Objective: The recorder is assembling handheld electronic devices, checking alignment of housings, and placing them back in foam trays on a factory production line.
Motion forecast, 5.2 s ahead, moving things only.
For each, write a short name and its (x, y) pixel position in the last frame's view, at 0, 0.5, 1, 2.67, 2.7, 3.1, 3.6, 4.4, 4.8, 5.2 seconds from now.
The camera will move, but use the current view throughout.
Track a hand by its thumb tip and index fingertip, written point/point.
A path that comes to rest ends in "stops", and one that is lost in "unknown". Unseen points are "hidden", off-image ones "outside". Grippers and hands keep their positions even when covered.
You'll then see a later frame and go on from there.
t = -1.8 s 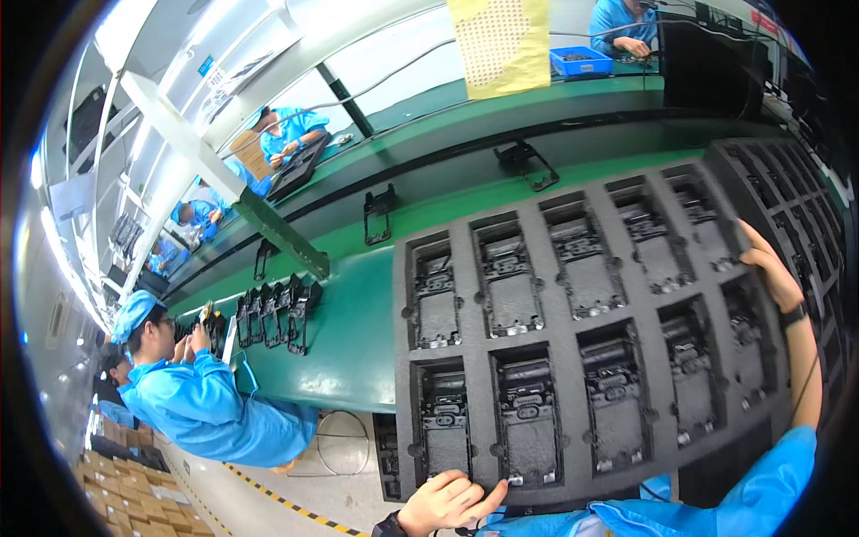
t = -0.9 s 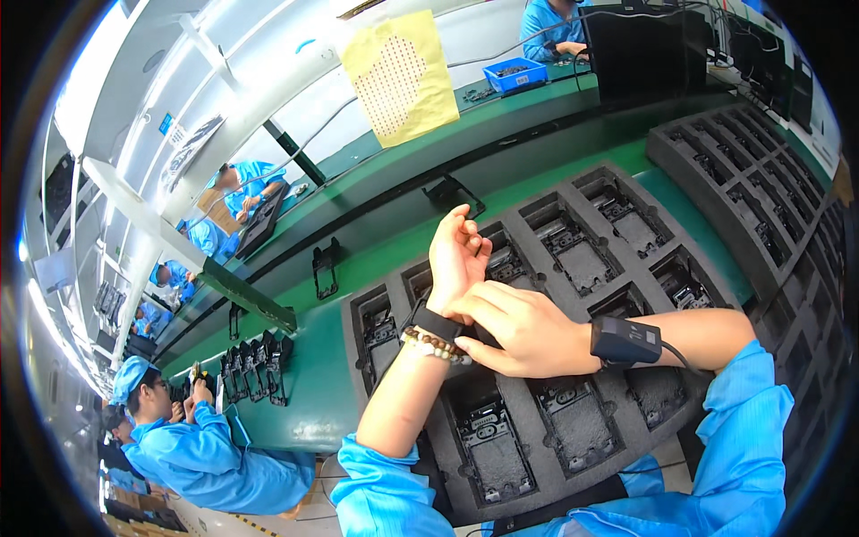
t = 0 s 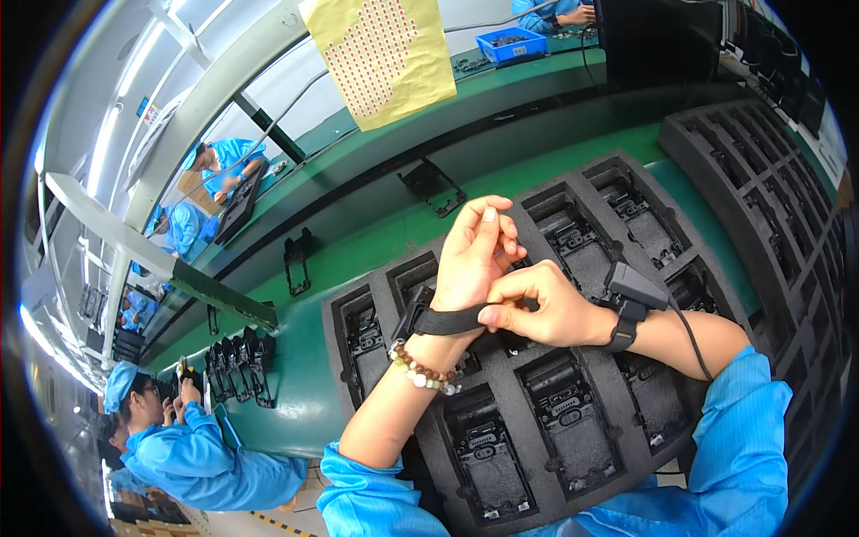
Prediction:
left hand: (491, 207)/(507, 203) (442, 170)/(452, 161) (434, 162)/(443, 149) (518, 180)/(532, 176) (512, 179)/(526, 175) (479, 196)/(490, 185) (453, 197)/(468, 187) (382, 364)/(354, 329) (374, 338)/(351, 313) (368, 326)/(366, 323)
right hand: (479, 317)/(493, 323) (472, 374)/(458, 330) (474, 419)/(449, 392) (478, 375)/(464, 359) (478, 376)/(464, 359) (484, 348)/(484, 334) (472, 353)/(471, 359) (569, 225)/(564, 213) (662, 211)/(662, 173) (661, 205)/(659, 186)

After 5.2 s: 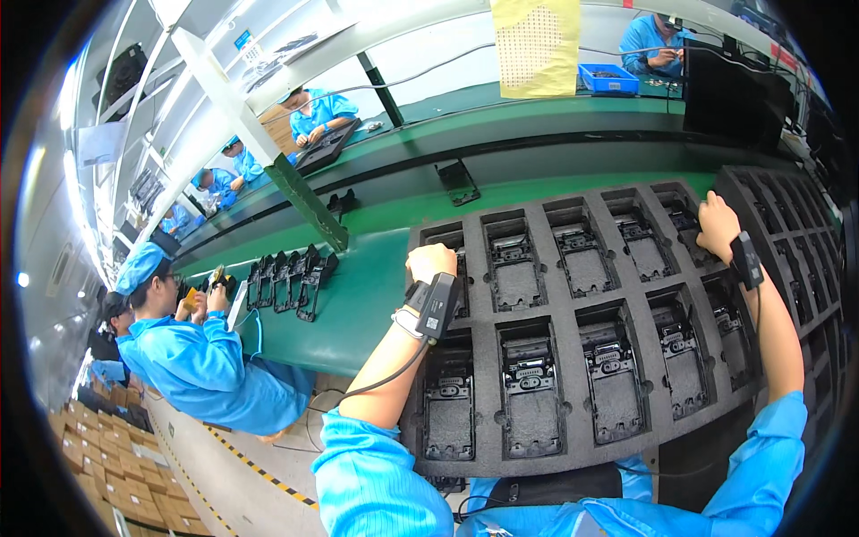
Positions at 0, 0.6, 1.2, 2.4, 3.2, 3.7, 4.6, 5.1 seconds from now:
black plastic device housing: (454, 268) (441, 255) (507, 198) (524, 184) (534, 184) (539, 172) (540, 196) (537, 190)
black plastic device housing: (686, 226) (683, 219) (642, 172) (590, 170) (580, 194) (581, 186) stops
left hand: (438, 269)/(436, 267) (417, 255)/(421, 246) (480, 220)/(493, 183) (507, 205)/(521, 190) (485, 186)/(524, 182) (487, 188)/(530, 191) (498, 189)/(526, 189) (497, 191)/(525, 198)
right hand: (706, 234)/(707, 218) (692, 211)/(693, 208) (640, 175)/(622, 153) (602, 184)/(591, 178) (577, 216)/(573, 183) (574, 203)/(570, 184) (589, 178)/(566, 185) (585, 190)/(573, 199)

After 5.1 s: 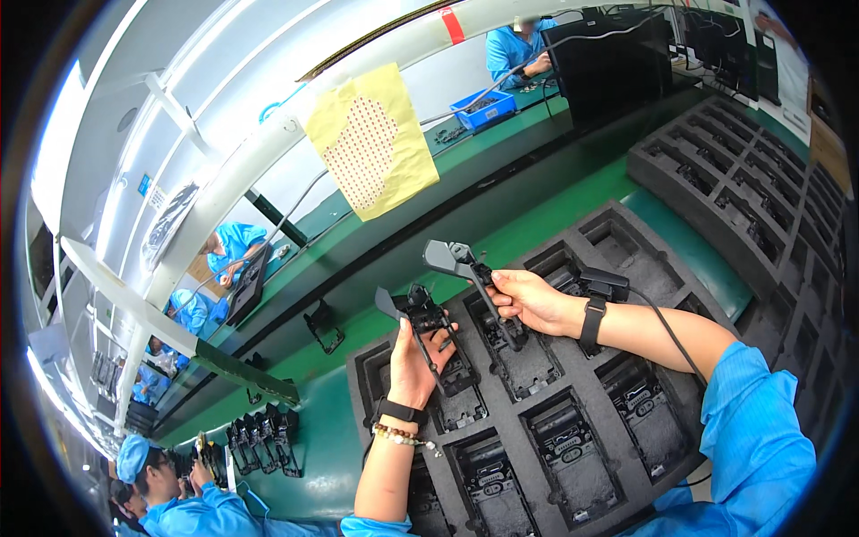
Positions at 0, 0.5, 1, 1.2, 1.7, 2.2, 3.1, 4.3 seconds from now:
left hand: (400, 319)/(433, 306) (411, 314)/(434, 307) (415, 313)/(439, 311) (408, 313)/(427, 316) (440, 331)/(440, 333) (421, 330)/(421, 320) (404, 327)/(415, 309) (440, 339)/(417, 306)
right hand: (490, 271)/(482, 286) (487, 290)/(479, 305) (490, 276)/(474, 306) (490, 266)/(461, 294) (484, 297)/(477, 283) (498, 274)/(475, 287) (497, 276)/(480, 288) (480, 324)/(462, 311)

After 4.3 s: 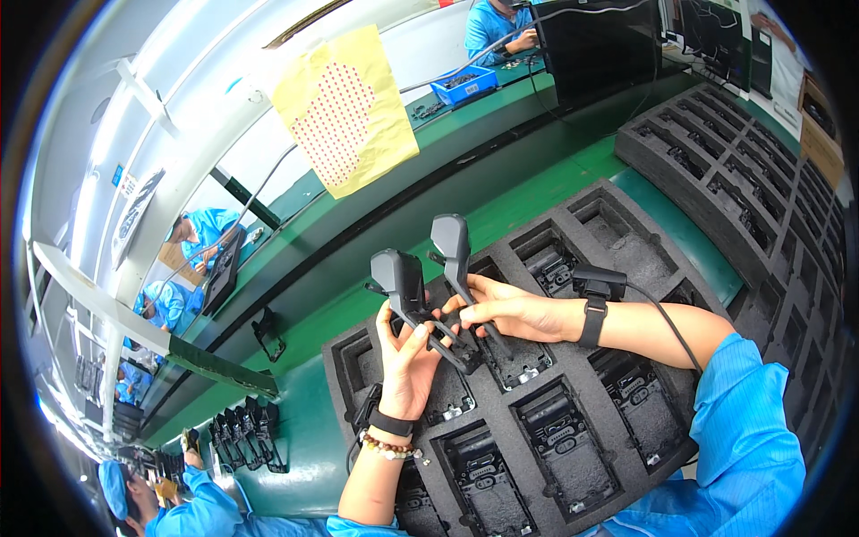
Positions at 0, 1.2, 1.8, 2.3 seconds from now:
black plastic device housing: (416, 306) (397, 371) (387, 294) (369, 265)
black plastic device housing: (459, 273) (461, 355) (469, 221) (457, 201)
left hand: (423, 327)/(397, 291) (426, 369)/(420, 306) (377, 302)/(396, 290) (355, 248)/(356, 242)
right hand: (466, 311)/(445, 296) (472, 361)/(436, 288) (476, 244)/(464, 237) (457, 196)/(468, 206)

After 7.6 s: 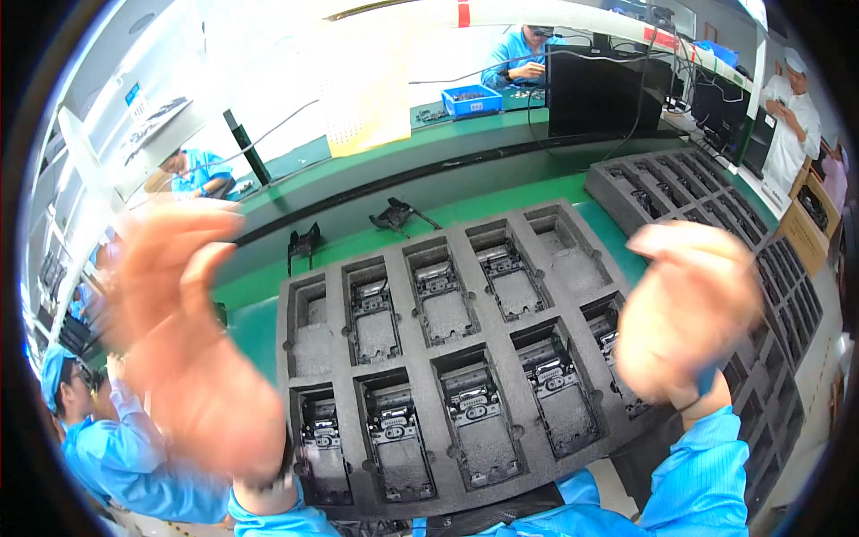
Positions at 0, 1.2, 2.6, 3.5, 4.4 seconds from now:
black plastic device housing: (372, 313) (356, 293) (355, 261) (369, 261) (395, 282)
black plastic device housing: (510, 275) (522, 230) (434, 255) stops
left hand: (159, 336)/(180, 242) (345, 287)/(354, 272) (339, 262)/(342, 247) (368, 280)/(363, 224) (385, 262)/(386, 250)
right hand: (697, 339)/(697, 267) (523, 217)/(506, 179) (438, 253)/(422, 226) (450, 215)/(416, 230) (441, 230)/(420, 256)

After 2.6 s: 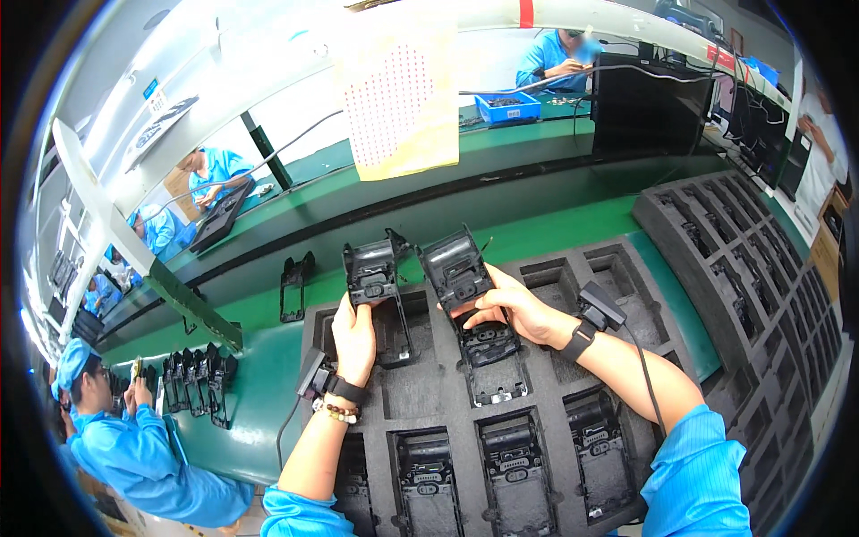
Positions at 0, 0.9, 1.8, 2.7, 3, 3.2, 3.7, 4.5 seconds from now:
black plastic device housing: (380, 295) (398, 303) (426, 324) (391, 305) (402, 305) (410, 305) (414, 304) (406, 307)
black plastic device housing: (468, 293) (467, 297) (466, 294) (462, 281) (469, 280) (467, 282) (466, 284) (510, 273)
left hand: (363, 299)/(366, 282) (398, 332)/(391, 264) (418, 311)/(416, 290) (386, 299)/(384, 295) (390, 301)/(388, 296) (393, 301)/(397, 297) (395, 302)/(402, 297) (373, 293)/(417, 286)
right hand: (478, 301)/(458, 264) (491, 256)/(452, 271) (484, 278)/(458, 305) (491, 264)/(466, 271) (496, 263)/(474, 269) (494, 264)/(473, 271) (492, 265)/(473, 273) (501, 257)/(481, 276)

